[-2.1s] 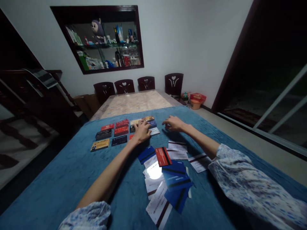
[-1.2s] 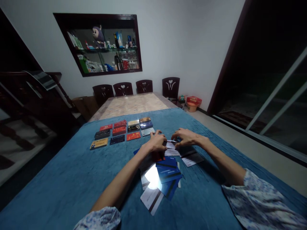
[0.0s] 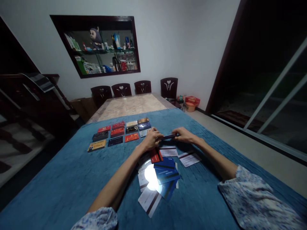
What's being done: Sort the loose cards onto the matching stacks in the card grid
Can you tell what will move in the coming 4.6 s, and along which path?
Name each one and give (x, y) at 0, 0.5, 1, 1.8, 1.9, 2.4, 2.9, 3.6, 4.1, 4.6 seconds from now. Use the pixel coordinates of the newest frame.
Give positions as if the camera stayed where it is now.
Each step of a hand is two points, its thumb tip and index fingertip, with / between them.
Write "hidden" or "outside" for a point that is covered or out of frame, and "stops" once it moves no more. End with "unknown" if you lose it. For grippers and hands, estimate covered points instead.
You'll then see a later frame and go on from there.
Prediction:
white card with magnetic stripe: (168, 137) (166, 135) (165, 135) (162, 137) (161, 137) (157, 134) (147, 133) stops
left hand: (161, 139)/(164, 140) (157, 137)/(162, 137) (159, 135)/(163, 130) (156, 140)/(161, 135) (155, 139)/(160, 134) (152, 138)/(153, 132) (142, 139)/(144, 133) (141, 138)/(144, 134) (141, 138)/(143, 135) (145, 145)/(149, 143)
right hand: (174, 138)/(173, 140) (171, 133)/(169, 133) (167, 134)/(165, 134) (169, 140)/(164, 134) (169, 141)/(163, 133) (164, 137)/(160, 130) (154, 135)/(151, 129) (152, 135)/(151, 134) (153, 134)/(150, 131) (162, 140)/(155, 139)

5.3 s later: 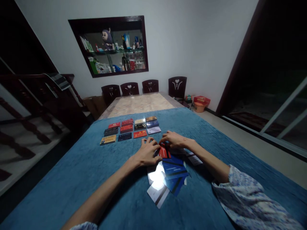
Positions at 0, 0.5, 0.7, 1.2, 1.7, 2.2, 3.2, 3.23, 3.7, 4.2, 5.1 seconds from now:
red card: (164, 152) (162, 147) (162, 146) (158, 145) (156, 144) (154, 139) (153, 140) (153, 140) (152, 138) (139, 128) (125, 120)
left hand: (161, 159)/(162, 152) (155, 151)/(157, 151) (161, 153)/(158, 152) (156, 150)/(154, 150) (151, 144)/(153, 148) (146, 142)/(152, 136) (150, 147)/(151, 135) (150, 147)/(151, 135) (148, 145)/(149, 137) (135, 135)/(136, 130) (122, 124)/(123, 124)
right hand: (169, 145)/(160, 145) (168, 146)/(162, 144) (167, 147)/(163, 143) (166, 147)/(163, 146) (162, 142)/(159, 143) (163, 137)/(158, 135) (160, 143)/(156, 134) (160, 143)/(156, 134) (159, 143)/(156, 136) (147, 132)/(146, 129) (132, 123)/(131, 120)

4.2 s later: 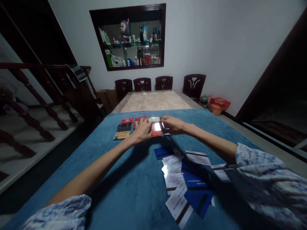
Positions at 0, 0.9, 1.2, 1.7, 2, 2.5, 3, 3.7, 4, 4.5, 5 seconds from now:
red card: (157, 127) (139, 116) (139, 117) (139, 120) stops
left hand: (151, 134)/(152, 128) (135, 120)/(136, 119) (136, 122)/(137, 121) (135, 124)/(138, 122) (135, 124)/(137, 123) (135, 124)/(137, 123) (135, 123)/(137, 123) (136, 121)/(140, 119) (138, 120)/(141, 122) (146, 133)/(149, 134) (159, 157)/(160, 152)
right hand: (163, 132)/(162, 129) (146, 120)/(144, 116) (146, 121)/(144, 118) (146, 123)/(142, 119) (147, 122)/(144, 121) (148, 121)/(144, 121) (148, 121)/(144, 122) (149, 120)/(144, 118) (150, 118)/(148, 119) (161, 130)/(159, 132) (170, 151)/(165, 147)

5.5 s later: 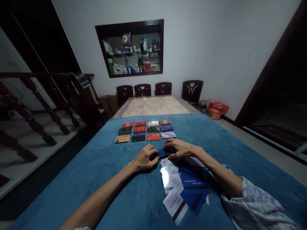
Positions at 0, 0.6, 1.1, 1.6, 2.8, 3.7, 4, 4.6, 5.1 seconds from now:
dark blue card: (163, 153) (159, 146) (159, 145) (160, 143) (166, 126) (166, 126) stops
left hand: (158, 157)/(160, 156) (151, 148)/(156, 142) (152, 152)/(156, 142) (154, 151)/(157, 138) (161, 130)/(162, 126) (162, 130)/(163, 127) (161, 130)/(163, 127) (161, 131)/(164, 129) (166, 157)/(170, 153)
right hand: (169, 157)/(164, 151) (168, 146)/(161, 141) (168, 149)/(159, 141) (168, 148)/(161, 136) (171, 130)/(168, 125) (174, 131)/(169, 127) (174, 131)/(170, 127) (179, 130)/(172, 125) (181, 143)/(176, 142)

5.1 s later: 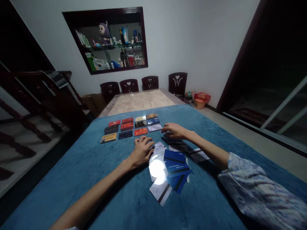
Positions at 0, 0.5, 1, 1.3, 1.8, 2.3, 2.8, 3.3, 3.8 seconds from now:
pile of blue and white cards: (169, 167) (168, 170) (164, 154) (163, 148) (163, 149) (166, 150) stops
white card with magnetic stripe: (161, 191) (162, 188) (156, 159) (154, 148) (154, 148) (148, 149) (149, 145) (147, 141) (146, 139)
left hand: (153, 150)/(156, 145) (166, 209)/(171, 170) (153, 165)/(163, 153) (150, 155)/(154, 147) (144, 156)/(150, 150) (143, 154)/(147, 153) (142, 145)/(146, 144) (140, 146)/(145, 138) (140, 145)/(144, 135)
right hand: (167, 134)/(162, 134) (180, 194)/(162, 164) (164, 164)/(157, 147) (163, 148)/(157, 141) (162, 149)/(157, 143) (153, 153)/(152, 149) (154, 140)/(154, 144) (155, 141)/(148, 136) (155, 142)/(146, 133)

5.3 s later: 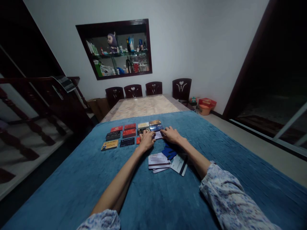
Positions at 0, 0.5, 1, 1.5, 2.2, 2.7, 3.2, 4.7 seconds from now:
white card with magnetic stripe: (159, 160) (159, 160) (159, 160) (159, 160) (156, 162) (156, 160) (152, 153) (154, 141)
left hand: (154, 140)/(156, 137) (154, 140)/(156, 137) (154, 140)/(157, 136) (152, 151)/(155, 145) (151, 170)/(156, 159) (150, 163)/(151, 165) (144, 153)/(149, 149) (149, 148)/(151, 137)
right hand: (163, 137)/(160, 133) (164, 136)/(161, 135) (164, 137)/(161, 134) (162, 141)/(160, 141) (163, 168)/(159, 159) (164, 164)/(160, 160) (161, 150)/(154, 146) (162, 145)/(156, 135)

